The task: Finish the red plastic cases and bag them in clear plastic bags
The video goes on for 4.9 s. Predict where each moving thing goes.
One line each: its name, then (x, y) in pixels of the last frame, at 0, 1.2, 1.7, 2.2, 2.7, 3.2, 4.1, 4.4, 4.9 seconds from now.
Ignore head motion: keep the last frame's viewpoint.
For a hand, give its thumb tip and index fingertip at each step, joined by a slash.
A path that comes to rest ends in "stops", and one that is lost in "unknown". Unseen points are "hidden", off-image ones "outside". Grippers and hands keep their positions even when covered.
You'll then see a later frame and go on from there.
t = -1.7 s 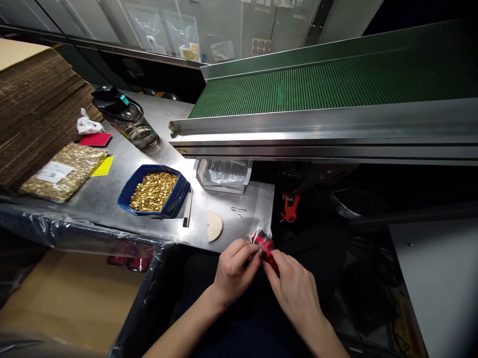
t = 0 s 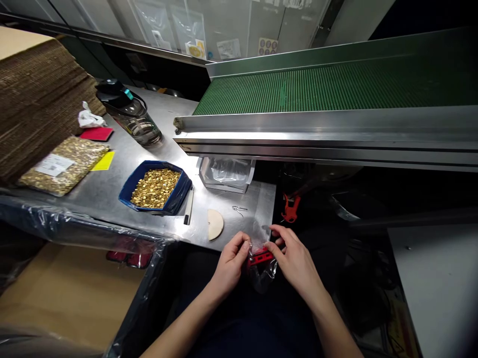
red plastic case in a clear plastic bag: (261, 259) (251, 242) (252, 240) (255, 242) (257, 244) (255, 240) (255, 266) (258, 272) (260, 261)
left hand: (251, 241)/(249, 250) (236, 224)/(240, 225) (249, 241)/(244, 214) (251, 222)/(249, 213) (251, 229)/(256, 216) (256, 253)/(257, 225) (257, 242)/(258, 233) (244, 279)/(259, 242) (270, 279)/(259, 237)
right hand: (271, 242)/(269, 233) (269, 233)/(265, 228) (267, 225)/(264, 226) (264, 224)/(267, 218) (260, 227)/(258, 221) (266, 226)/(266, 232) (265, 275)/(271, 289) (279, 268)/(272, 278) (269, 249)/(271, 260)

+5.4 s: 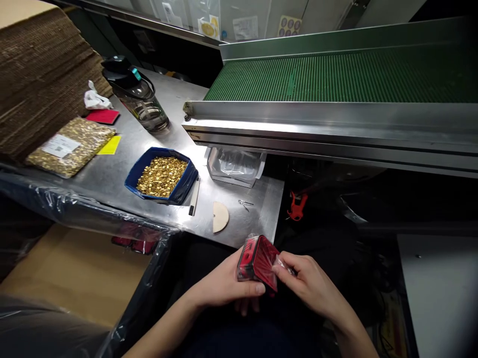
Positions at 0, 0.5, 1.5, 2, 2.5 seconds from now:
red plastic case in a clear plastic bag: (258, 264) (263, 296) (254, 300) (266, 299) (260, 312)
left hand: (267, 292)/(266, 262) (262, 246)/(270, 261) (265, 271)/(267, 260) (261, 313)/(271, 263) (256, 317)/(258, 301)
right hand: (273, 265)/(285, 280) (271, 296)/(273, 314) (267, 305)/(266, 313) (274, 278)/(272, 291) (250, 299)/(253, 301)

